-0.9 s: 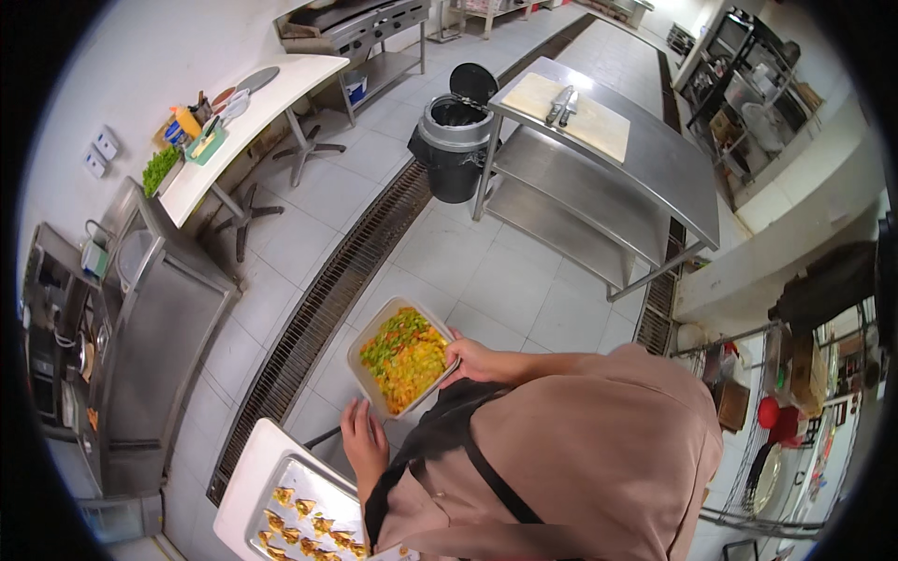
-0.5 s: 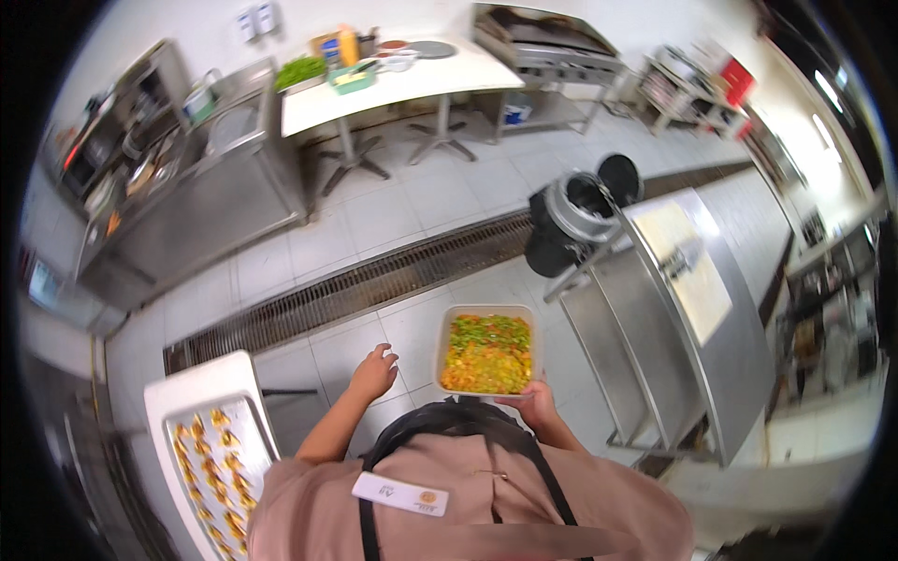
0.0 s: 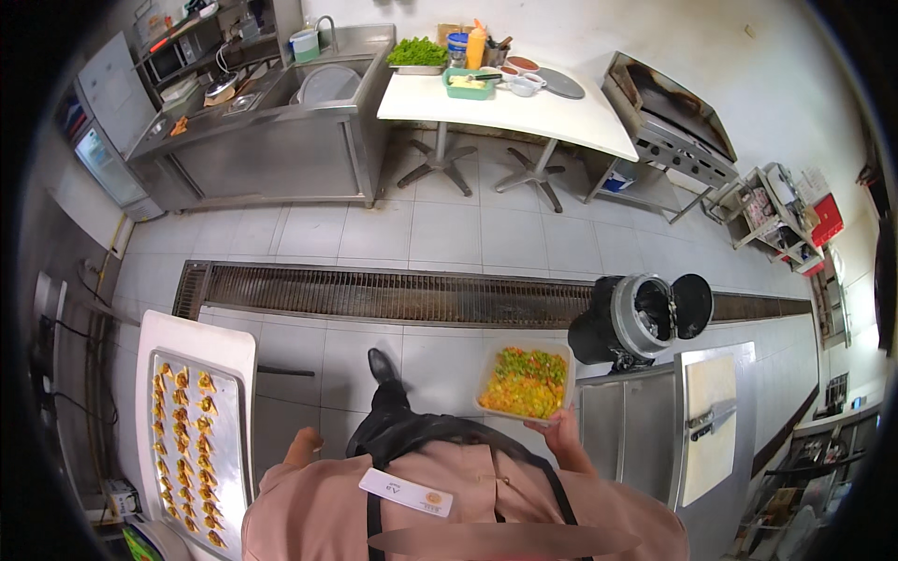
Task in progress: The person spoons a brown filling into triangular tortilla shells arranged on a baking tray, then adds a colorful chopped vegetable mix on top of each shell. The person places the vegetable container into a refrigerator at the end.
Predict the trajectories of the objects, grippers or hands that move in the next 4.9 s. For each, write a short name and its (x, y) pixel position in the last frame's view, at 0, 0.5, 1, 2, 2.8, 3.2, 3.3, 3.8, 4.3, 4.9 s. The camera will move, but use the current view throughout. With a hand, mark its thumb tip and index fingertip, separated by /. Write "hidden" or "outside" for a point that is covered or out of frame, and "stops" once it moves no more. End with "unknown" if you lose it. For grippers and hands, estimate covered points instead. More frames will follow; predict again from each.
plastic container of chopped vegetables: (525, 381) (435, 189) (421, 106) (272, 131) (156, 154) (118, 184) (108, 186) (78, 189) (62, 208) (63, 186)
left hand: (318, 441)/(317, 439) (340, 255)/(339, 259) (396, 115)/(401, 126) (259, 155)/(264, 156) (160, 160)/(167, 163) (119, 193)/(126, 193) (109, 196)/(115, 195) (76, 198)/(81, 197) (58, 222)/(61, 221) (55, 201)/(56, 202)
right hand: (552, 417)/(558, 389) (473, 222)/(461, 210) (459, 123)/(448, 120) (355, 137)/(350, 135) (191, 103)/(185, 106) (164, 153)/(163, 159) (166, 154)/(167, 159) (148, 166)/(150, 167) (81, 157)/(81, 155) (76, 129)/(77, 126)

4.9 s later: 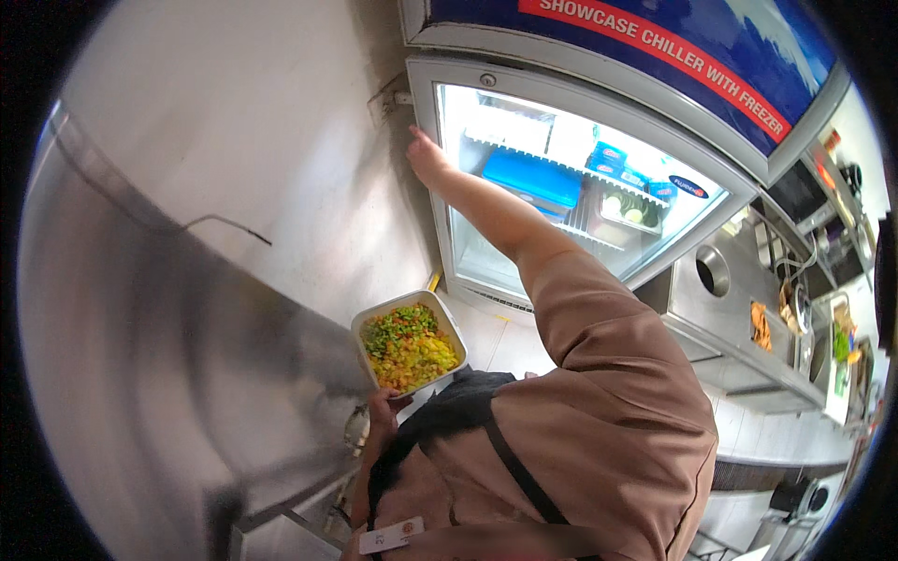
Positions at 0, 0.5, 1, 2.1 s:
plastic container of chopped vegetables: (410, 345) (394, 360) (414, 347) (483, 382)
glass refrigerator door: (561, 189) (561, 223) (635, 338) (706, 408)
left hand: (391, 390)/(395, 393) (366, 385)/(361, 390) (382, 363)/(383, 367) (441, 394)/(449, 397)
right hand: (424, 168)/(421, 156) (393, 265)/(387, 252) outside/(526, 524) outside

